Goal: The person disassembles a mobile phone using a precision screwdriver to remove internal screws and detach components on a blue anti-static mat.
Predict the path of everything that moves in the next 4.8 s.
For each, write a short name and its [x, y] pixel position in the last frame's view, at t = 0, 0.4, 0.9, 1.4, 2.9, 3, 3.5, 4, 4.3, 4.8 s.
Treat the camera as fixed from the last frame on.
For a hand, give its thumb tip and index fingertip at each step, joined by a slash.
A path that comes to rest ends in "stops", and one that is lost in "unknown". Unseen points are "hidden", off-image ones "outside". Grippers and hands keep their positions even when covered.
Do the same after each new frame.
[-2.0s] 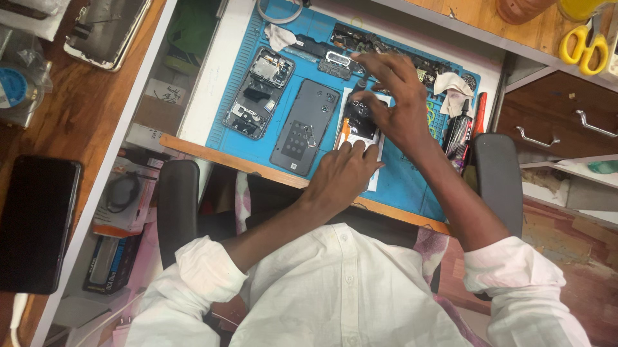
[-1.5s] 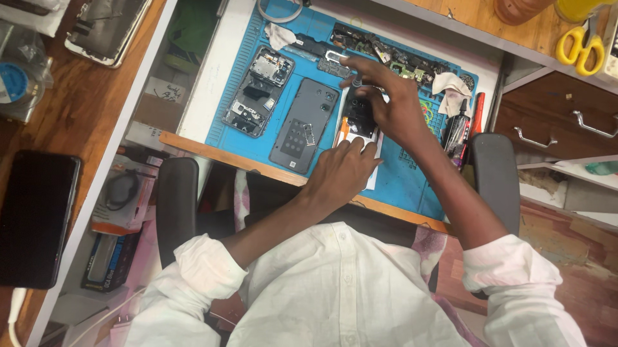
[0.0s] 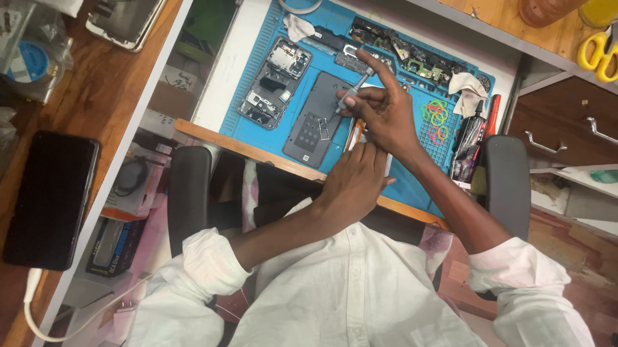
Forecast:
silver precision screwdriver: [353, 91] [342, 96] [345, 94] [408, 70] [398, 79] [398, 78] [399, 78] [405, 76] [405, 77] [410, 76]
left hand: [393, 180]/[379, 157] [389, 182]/[381, 154] [388, 183]/[379, 158] [371, 118]/[352, 106] [357, 106]/[358, 93] stops
right hand: [349, 100]/[362, 53] [340, 108]/[343, 60] [343, 103]/[348, 60] [405, 75]/[433, 34] [398, 83]/[427, 38] [400, 83]/[428, 39] [400, 83]/[431, 38] [403, 82]/[434, 39] [403, 84]/[434, 38] [406, 83]/[441, 37]

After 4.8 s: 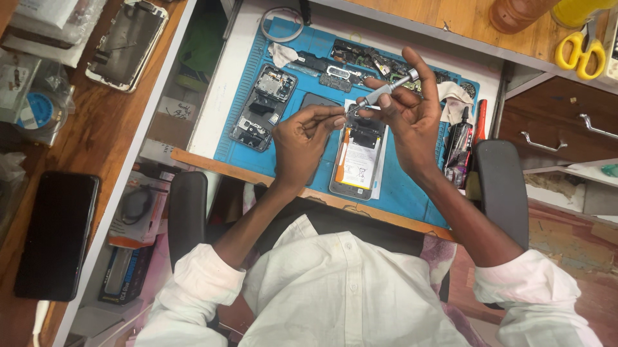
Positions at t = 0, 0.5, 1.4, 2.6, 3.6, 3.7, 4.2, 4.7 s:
silver precision screwdriver: [385, 91] [386, 91] [398, 86] [380, 95] stops
left hand: [339, 119]/[341, 110] [340, 119]/[343, 112] [346, 139]/[350, 137] [347, 142]/[348, 138] [352, 142]/[349, 138] stops
right hand: [381, 97]/[410, 52] [382, 100]/[411, 54] [395, 94]/[411, 51] [379, 110]/[371, 75] [377, 112]/[366, 78] [378, 110]/[366, 75] [376, 105]/[374, 75] [379, 109]/[368, 71]

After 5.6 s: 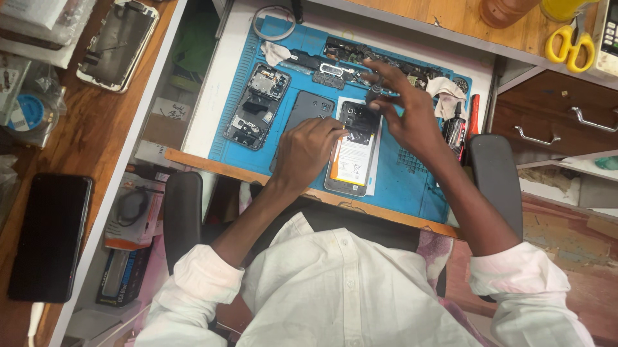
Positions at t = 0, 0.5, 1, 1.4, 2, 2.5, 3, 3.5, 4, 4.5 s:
silver precision screwdriver: [373, 93] [375, 92] [373, 96] [374, 96] [377, 96] [387, 81] [385, 80] [369, 87] [371, 82] [376, 82]
left hand: [345, 133]/[337, 131] [343, 128]/[335, 121] [342, 129]/[336, 122] [343, 129]/[336, 121] [338, 128]/[333, 122] [342, 146]/[343, 138] stops
right hand: [373, 103]/[370, 59] [365, 104]/[395, 54] [365, 106]/[395, 56] [367, 107]/[396, 56] [367, 107]/[397, 56] [381, 88]/[408, 43] [378, 88]/[400, 43] [383, 91]/[371, 53] [368, 96]/[379, 45] [377, 91]/[387, 41]

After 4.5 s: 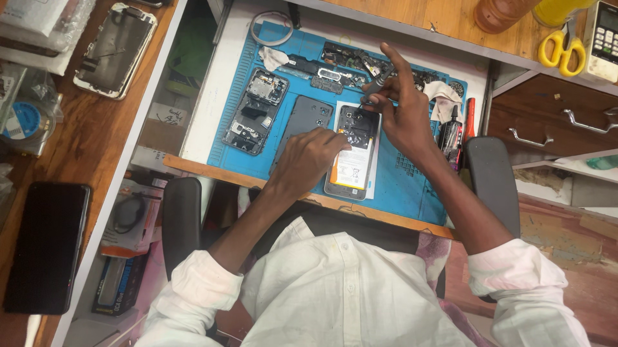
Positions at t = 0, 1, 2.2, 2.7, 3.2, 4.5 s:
silver precision screwdriver: [375, 86] [361, 91] [368, 90] [363, 95] [361, 98] [369, 101]
left hand: [340, 152]/[342, 145] [343, 152]/[340, 146] [351, 154]/[340, 150] [354, 159]/[337, 155] [342, 154]/[343, 145] [333, 136]/[326, 133]
right hand: [376, 95]/[386, 46] [367, 101]/[354, 66] [363, 102]/[359, 64] [359, 107]/[352, 68] [367, 107]/[348, 69] [357, 113]/[383, 63]

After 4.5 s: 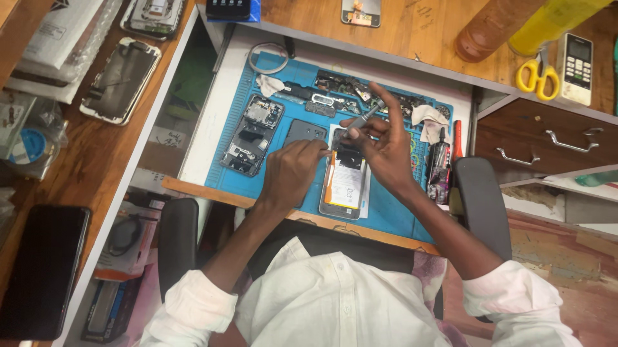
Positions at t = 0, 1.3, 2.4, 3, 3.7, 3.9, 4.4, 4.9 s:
silver precision screwdriver: [360, 120] [356, 127] [402, 122] [396, 146] [386, 180] [380, 180] [369, 185] [363, 187]
opened phone with white battery: [345, 173] [345, 173] [344, 173] [346, 161] [342, 159] stops
left hand: [328, 154]/[321, 152] [329, 152]/[325, 144] [327, 174]/[331, 146] [329, 171]/[333, 150] [326, 181]/[364, 170] [321, 181]/[357, 171] stops
right hand: [349, 132]/[372, 86] [350, 136]/[373, 92] [391, 131]/[414, 89] [385, 154]/[411, 119] [377, 188]/[400, 152] [374, 187]/[394, 152] [370, 192]/[371, 165] [370, 191]/[359, 171]

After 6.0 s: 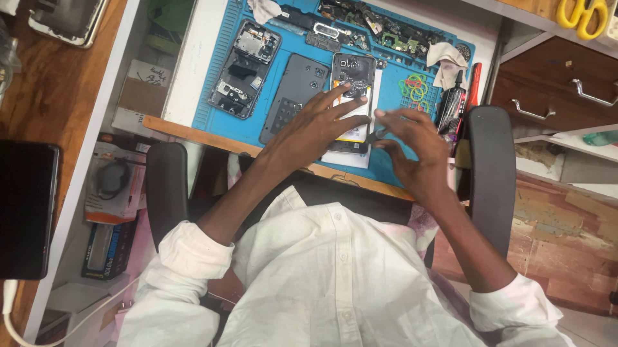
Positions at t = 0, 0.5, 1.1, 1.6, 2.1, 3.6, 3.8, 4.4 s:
silver precision screwdriver: [376, 137] [372, 138] [375, 135] [374, 135] [374, 134] [310, 81] [309, 79] [306, 89]
left hand: [325, 129]/[366, 118] [325, 128]/[367, 116] [324, 129]/[368, 116] [329, 132]/[366, 116] [280, 47]/[287, 33] [260, 41]/[264, 27] stops
right hand: [384, 142]/[377, 114] [384, 144]/[367, 118] [379, 142]/[375, 113] [383, 144]/[371, 116] [382, 138]/[373, 110] [306, 91]/[318, 40] [302, 90]/[314, 40] [299, 100]/[310, 51]

